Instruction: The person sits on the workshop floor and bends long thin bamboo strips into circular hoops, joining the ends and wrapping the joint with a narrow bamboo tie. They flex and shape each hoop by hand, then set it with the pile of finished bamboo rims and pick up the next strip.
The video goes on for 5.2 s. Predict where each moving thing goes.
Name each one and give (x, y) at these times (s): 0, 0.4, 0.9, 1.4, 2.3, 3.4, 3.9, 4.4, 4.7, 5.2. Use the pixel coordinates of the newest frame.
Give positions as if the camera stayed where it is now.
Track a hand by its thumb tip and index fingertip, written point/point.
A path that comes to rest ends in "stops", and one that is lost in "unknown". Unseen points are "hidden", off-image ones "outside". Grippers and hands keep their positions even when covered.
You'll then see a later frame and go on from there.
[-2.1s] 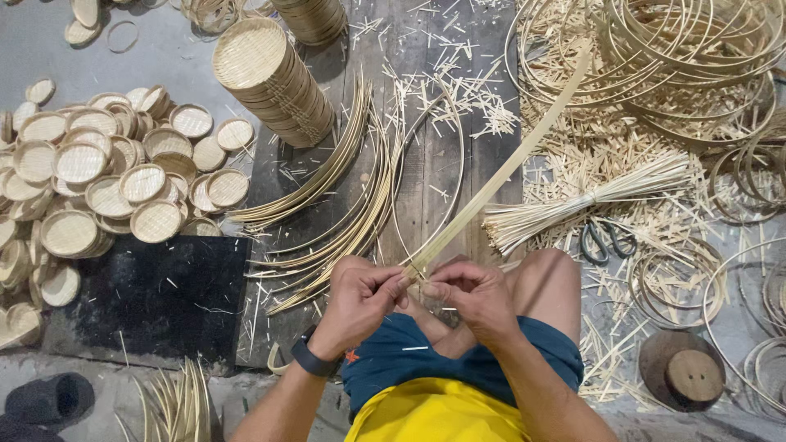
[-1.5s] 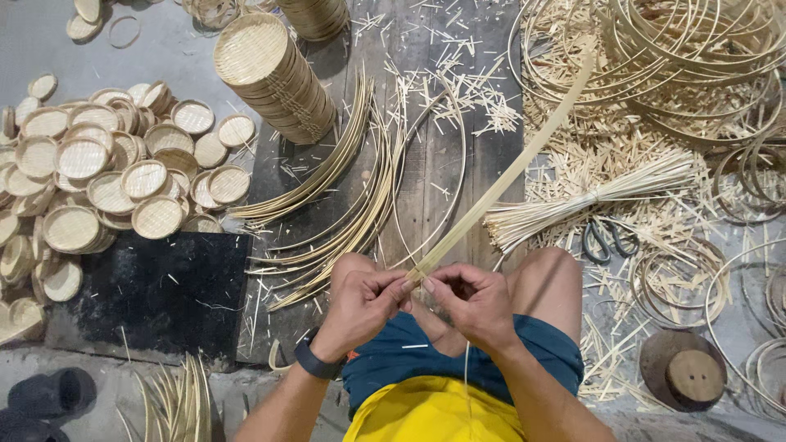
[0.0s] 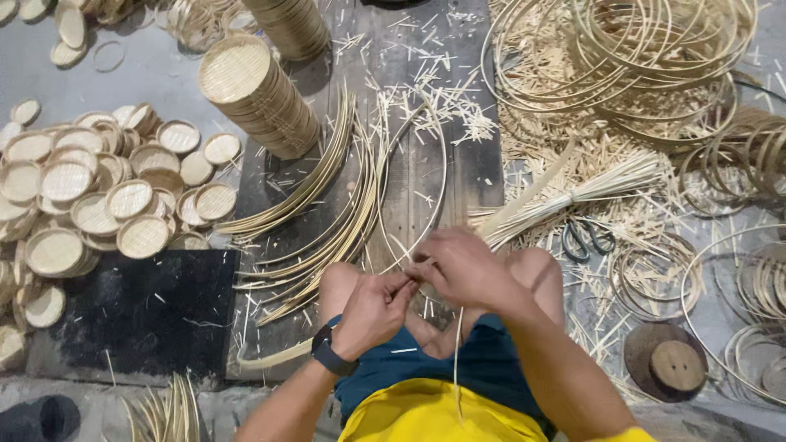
long flat bamboo strip: (415, 277) (409, 250) (437, 313) (420, 273) (438, 285) (445, 271) (429, 254) (453, 283) (429, 244) (421, 221)
narrow bamboo tie: (403, 255) (422, 273) (423, 290) (396, 246) (427, 270) (444, 263) (409, 229) (454, 274) (390, 230) (434, 224)
left hand: (413, 287)/(418, 285) (400, 257)/(408, 258) (425, 319)/(432, 326) (414, 282)/(418, 287) (428, 293)/(439, 290) (430, 283)/(441, 283) (426, 261)/(435, 254) (436, 294)/(440, 295) (414, 263)/(419, 258) (412, 241)/(406, 216)
right hand: (415, 271)/(420, 259) (447, 303)/(439, 309) (396, 214)/(398, 231) (418, 262)/(421, 243) (416, 188)/(407, 203) (427, 199)/(415, 220) (422, 250)/(423, 237) (431, 215)/(429, 236) (428, 259)/(419, 253) (435, 236)/(425, 240)

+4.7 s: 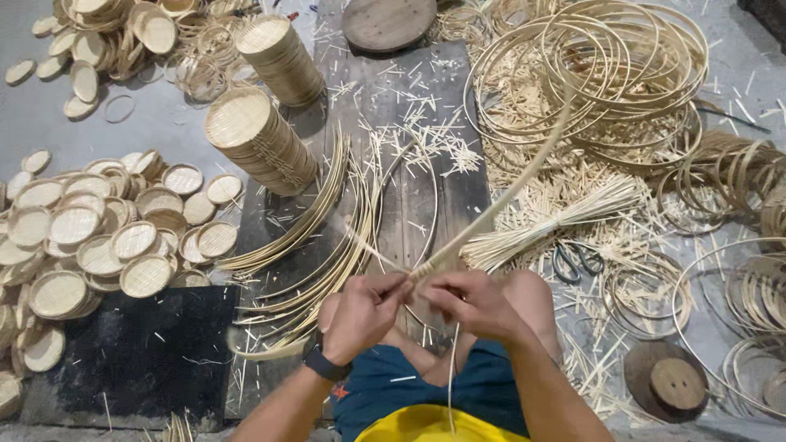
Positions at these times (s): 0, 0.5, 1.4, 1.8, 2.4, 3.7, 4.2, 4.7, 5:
long flat bamboo strip: (421, 270) (412, 249) (372, 255) (388, 271) (429, 273) (439, 278) (468, 276) (470, 278) (474, 274)
narrow bamboo tie: (383, 258) (424, 251) (394, 203) (410, 219) (430, 225) (492, 340) (453, 242) (444, 273) (450, 258)
left hand: (407, 289)/(412, 284) (404, 268)/(398, 244) (362, 253)/(367, 244) (391, 270)/(400, 261) (436, 280)/(436, 288) (438, 280)/(440, 287) (463, 280)/(470, 279) (468, 274)/(454, 291) (468, 274)/(470, 296)
right hand: (421, 284)/(412, 279) (427, 263)/(417, 266) (372, 249)/(378, 242) (396, 260)/(405, 260) (436, 269)/(436, 262) (473, 309)/(461, 285) (476, 284)/(480, 286) (463, 303)/(469, 308) (484, 288)/(475, 285)

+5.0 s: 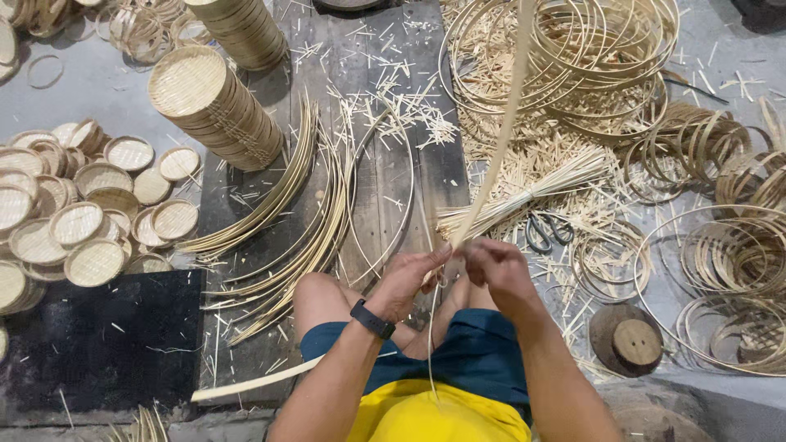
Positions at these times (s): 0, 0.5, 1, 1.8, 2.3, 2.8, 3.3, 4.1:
long flat bamboo strip: (452, 248) (456, 254) (440, 228) (434, 194) (410, 181) (416, 275) (434, 311) (400, 330)
narrow bamboo tie: (427, 233) (442, 244) (448, 225) (434, 163) hidden hidden hidden hidden
left hand: (446, 248)/(448, 270) (445, 256)/(443, 283) (450, 244)/(422, 260) (444, 195)/(425, 195) (406, 193)/(397, 188) (417, 280)/(407, 278) (437, 315)/(432, 307) (4, 318)/(46, 315)
right hand: (461, 261)/(453, 259) (434, 212)/(442, 226) (472, 202)/(468, 210) (414, 154)/(413, 163) (566, 158)/(561, 149) (785, 234)/(772, 215) outside/(785, 212) (694, 144)/(704, 135)

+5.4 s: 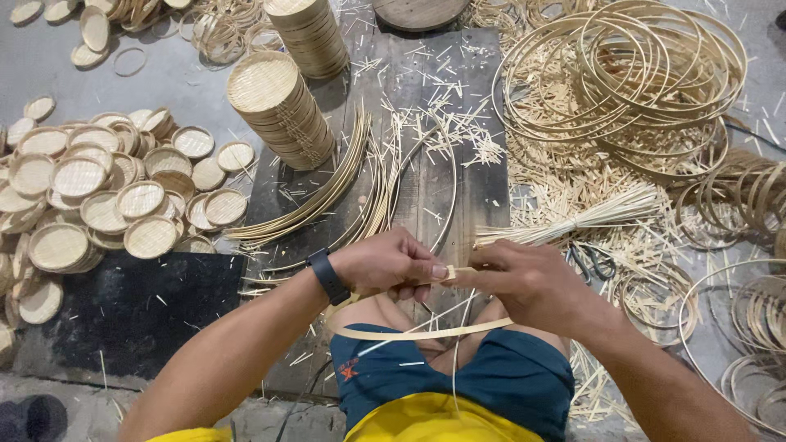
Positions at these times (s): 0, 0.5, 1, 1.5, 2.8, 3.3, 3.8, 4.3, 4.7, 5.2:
long flat bamboo strip: (424, 304) (440, 315) (441, 316) (449, 319) (449, 289) (456, 302) (456, 306) (456, 309) (455, 306) (459, 313)
narrow bamboo tie: (418, 327) (463, 346) (450, 351) (448, 368) (464, 201) (442, 312) (457, 349) (455, 348) (470, 339) (455, 347)
left hand: (445, 272)/(442, 288) (436, 308)/(444, 314) (427, 311)/(437, 316) (435, 323)/(434, 333) (385, 266)/(402, 278) (410, 279)/(416, 297) (418, 291)/(424, 308) (428, 301)/(429, 316) (426, 299)/(433, 312) (434, 310)/(435, 324)
right hand: (486, 285)/(453, 276) (488, 313)/(487, 293) (477, 317)/(481, 303) (479, 328)/(483, 311) (495, 230)/(522, 227) (529, 325)/(525, 330) (491, 409)/(502, 430) (464, 373)/(480, 349) (474, 356)/(488, 357) (470, 368)/(476, 384)

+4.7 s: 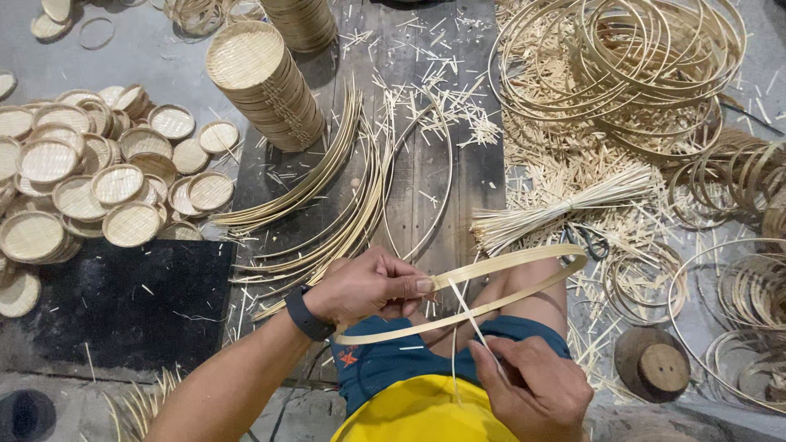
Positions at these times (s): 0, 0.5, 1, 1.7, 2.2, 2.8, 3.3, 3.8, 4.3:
long flat bamboo strip: (457, 292) (461, 299) (464, 299) (467, 298) (456, 301) (464, 303) (436, 244) (436, 224) (473, 274)
narrow bamboo tie: (474, 325) (457, 332) (457, 322) (421, 202) (453, 198) (503, 271) (384, 221) (443, 274) (454, 283)
left hand: (427, 286)/(434, 298) (435, 296)/(436, 310) (434, 300)/(437, 314) (443, 298)/(454, 302) (445, 292)/(440, 308) (439, 310)/(444, 323) (429, 280)/(432, 290) (426, 246)/(436, 250) (444, 299)/(459, 300)
right hand: (479, 342)/(492, 344) (473, 353)/(478, 368) (472, 332)/(470, 334) (475, 330)/(474, 316) (457, 270)/(445, 266) (480, 260)/(476, 269) (436, 300)/(431, 295) (471, 328)/(463, 325) (465, 231)/(471, 233)

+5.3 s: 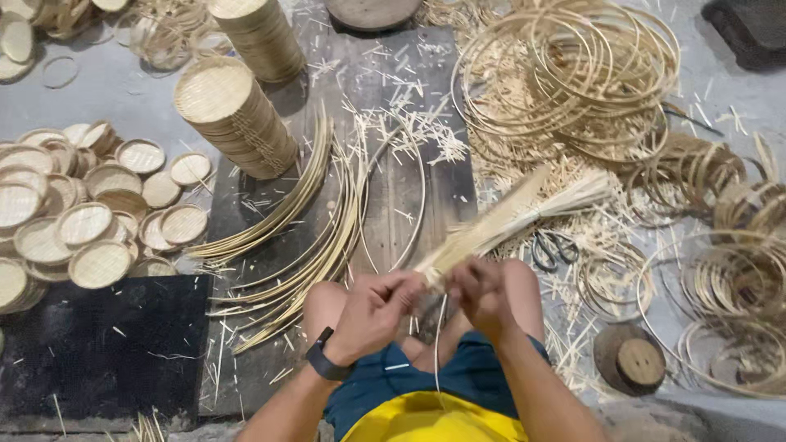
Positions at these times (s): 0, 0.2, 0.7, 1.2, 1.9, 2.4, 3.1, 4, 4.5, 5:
long flat bamboo strip: (442, 258) (475, 295) (429, 232) (392, 251) (376, 244) (403, 312) (452, 374) (408, 319) (300, 280) (295, 286)
narrow bamboo tie: (434, 279) (460, 310) (423, 300) (382, 286) (333, 280) hidden hidden hidden hidden hidden
left hand: (415, 285)/(426, 287) (436, 319)/(450, 304) (418, 282)/(427, 260) (378, 287)/(381, 263) (336, 293)/(325, 272) (370, 296)/(364, 294) (385, 278)/(382, 276) (400, 251)/(401, 251) (429, 251)/(436, 245) (416, 236)/(424, 243)
right hand: (440, 274)/(438, 285) (416, 269)/(411, 281) (430, 302)/(431, 292) (396, 307)/(393, 298) (329, 279)/(307, 277) (364, 279)/(367, 277) (392, 278)/(380, 269) (405, 257)/(405, 250) (423, 263)/(421, 257) (423, 267)/(422, 260)

